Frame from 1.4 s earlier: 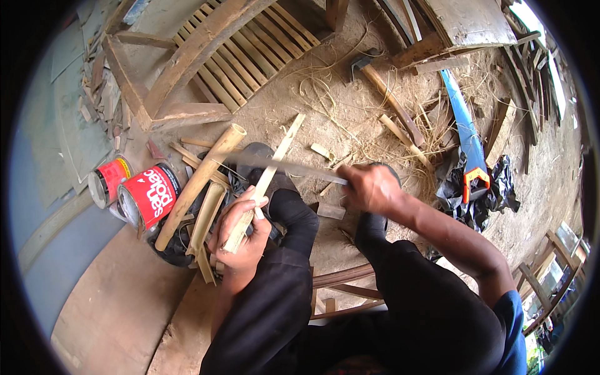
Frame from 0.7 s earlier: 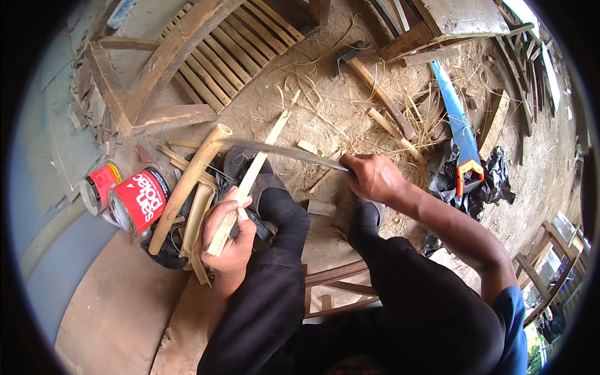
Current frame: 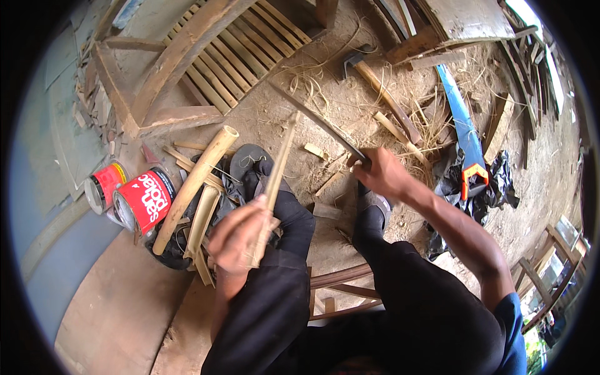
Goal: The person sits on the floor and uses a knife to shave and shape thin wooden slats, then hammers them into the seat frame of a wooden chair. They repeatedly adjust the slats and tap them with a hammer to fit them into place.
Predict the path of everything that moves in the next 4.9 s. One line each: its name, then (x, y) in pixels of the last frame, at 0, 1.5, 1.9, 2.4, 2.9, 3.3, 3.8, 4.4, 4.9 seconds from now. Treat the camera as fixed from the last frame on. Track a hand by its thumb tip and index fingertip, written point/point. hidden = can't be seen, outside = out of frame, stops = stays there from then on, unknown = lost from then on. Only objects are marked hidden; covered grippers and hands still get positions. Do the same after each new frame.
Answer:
long machete knife: (328, 128) (267, 227) (251, 219) (247, 211) (325, 156) (271, 174) (317, 152) (332, 137) (342, 142)
thin pale bamboo slat: (274, 186) (309, 231) (291, 201) (253, 190) (228, 173) (264, 182) (270, 182) (252, 171) (247, 170)
left hand: (274, 220)/(266, 210) (228, 141)/(232, 129) (269, 217)/(280, 179) (242, 199)/(241, 173) (219, 187)/(202, 177) (273, 191)/(254, 190) (276, 192)/(258, 191) (250, 183)/(235, 180) (243, 183)/(227, 183)
right hand: (358, 166)/(355, 166) (326, 250)/(332, 243) (322, 217)/(322, 207) (328, 199)/(304, 171) (365, 192)/(365, 177) (339, 202)/(325, 174) (356, 177)/(350, 163) (365, 177)/(361, 167) (373, 178)/(368, 166)

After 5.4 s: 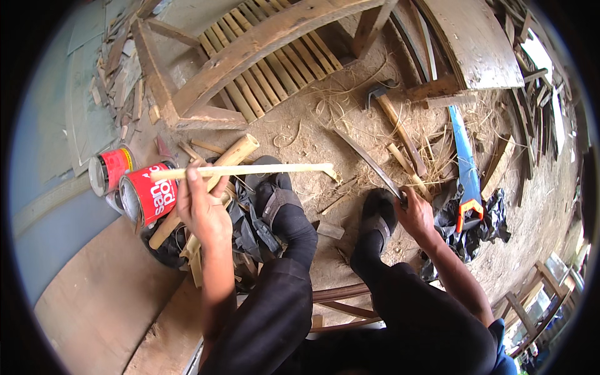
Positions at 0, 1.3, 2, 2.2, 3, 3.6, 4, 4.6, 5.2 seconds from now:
thin pale bamboo slat: (244, 170) (360, 82) (316, 43) (317, 45) (312, 48) (302, 38) stops
left hand: (190, 174)/(197, 161) (220, 101)/(201, 79) (297, 197)/(299, 186) (323, 136)/(332, 128) (319, 66)/(317, 37) (315, 66)/(314, 43) (319, 69)/(317, 44) stops
right hand: (395, 201)/(402, 188) (395, 126)/(387, 133) (352, 69)/(353, 84) (355, 68)/(356, 86) (350, 67)/(349, 80) (348, 70)/(345, 76) stops

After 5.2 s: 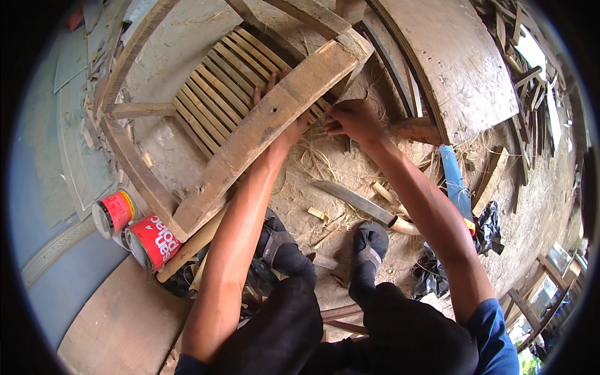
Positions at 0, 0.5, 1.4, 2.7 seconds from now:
left hand: (303, 107)/(296, 81) (304, 108)/(292, 81) (304, 99)/(289, 78) (334, 228)/(334, 222)
right hand: (329, 109)/(326, 112) (324, 106)/(326, 115) (366, 133)/(366, 130) (409, 210)/(414, 207)

